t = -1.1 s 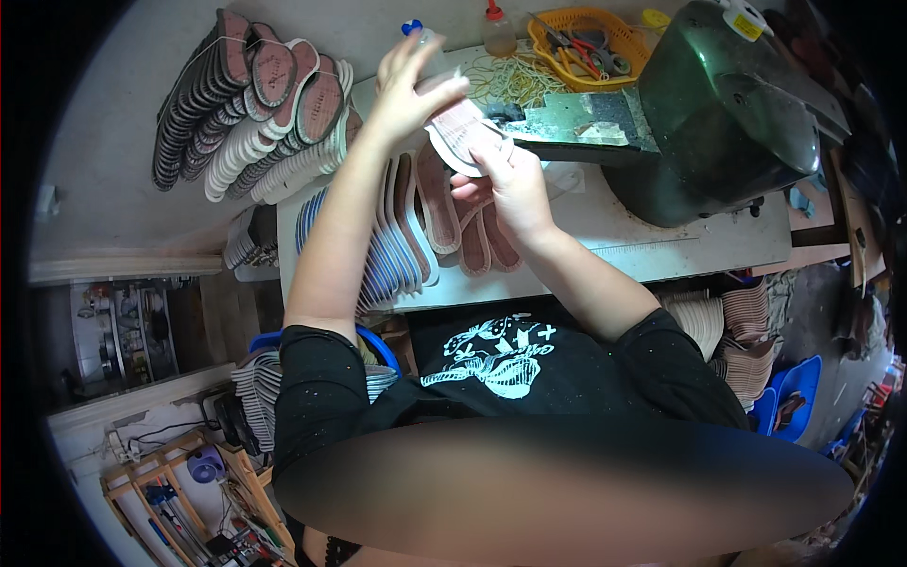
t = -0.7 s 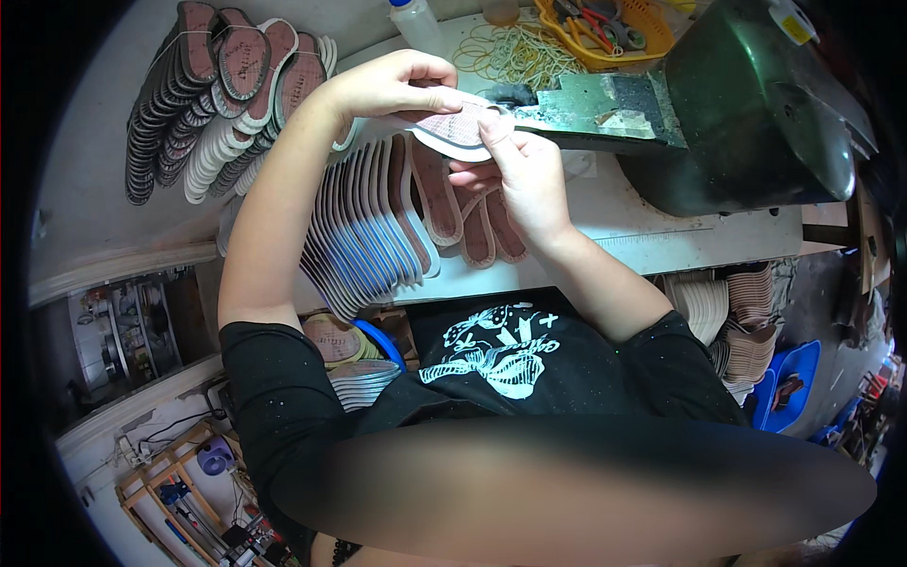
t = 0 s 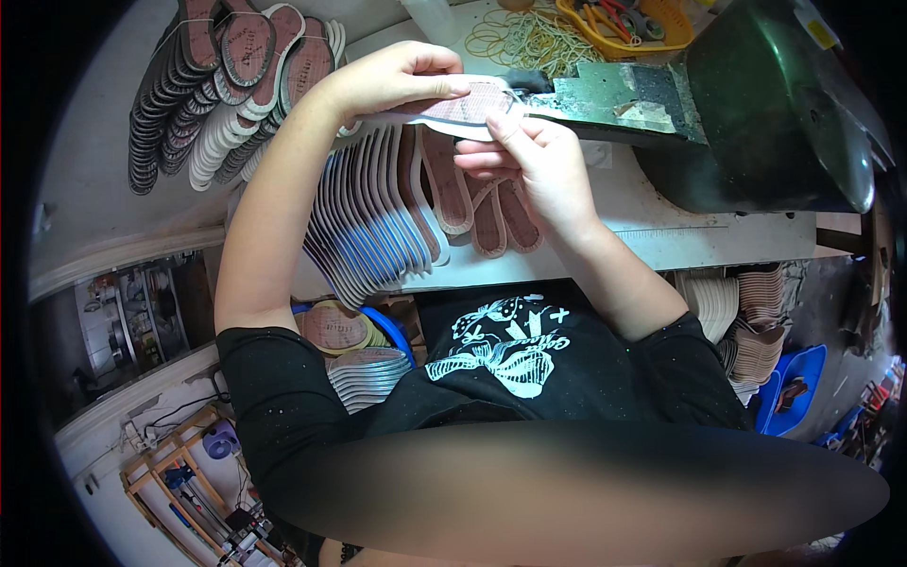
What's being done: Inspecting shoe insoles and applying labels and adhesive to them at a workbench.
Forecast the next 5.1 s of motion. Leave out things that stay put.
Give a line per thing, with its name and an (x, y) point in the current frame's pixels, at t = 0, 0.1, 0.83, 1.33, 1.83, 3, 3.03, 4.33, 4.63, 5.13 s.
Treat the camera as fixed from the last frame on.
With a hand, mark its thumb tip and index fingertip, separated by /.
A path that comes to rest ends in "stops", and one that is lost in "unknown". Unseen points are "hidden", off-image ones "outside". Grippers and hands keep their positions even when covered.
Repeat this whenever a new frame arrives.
pink insole with white edging: (437, 108) (435, 112) (423, 168) (491, 188) (489, 139) (466, 108) (465, 107) (445, 164) (483, 169) (505, 149)
left hand: (467, 95)/(449, 104) (470, 98)/(452, 109) (477, 112)/(459, 133) (493, 94)/(479, 139) (471, 70)/(445, 101) (486, 102)/(483, 83) (486, 100)/(477, 82) (460, 108)/(440, 133) (480, 112)/(456, 148) (468, 100)/(454, 116)
right hand: (497, 118)/(475, 133) (502, 117)/(479, 135) (502, 113)/(478, 131) (500, 148)/(489, 150) (508, 132)/(490, 146) (500, 131)/(479, 139) (501, 130)/(479, 138) (492, 128)/(475, 139) (480, 174)/(469, 170) (544, 194)/(529, 214)

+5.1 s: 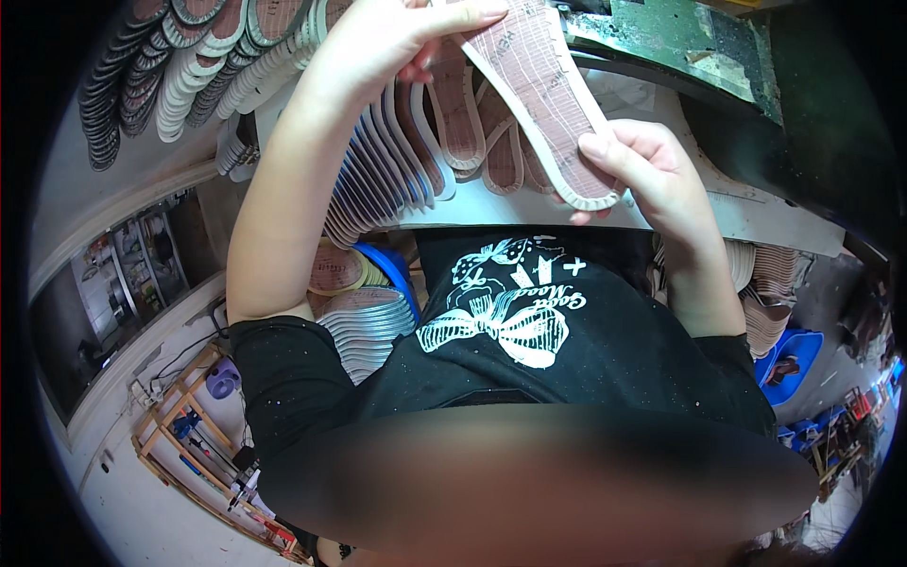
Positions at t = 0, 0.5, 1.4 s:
pink insole with white edging: (536, 78) (400, 87) (384, 131)
left hand: (489, 13)/(468, 33) (361, 19)/outside (246, 133)/(256, 103)
right hand: (585, 142)/(561, 161) (420, 116)/(439, 178) (456, 170)/(464, 198)

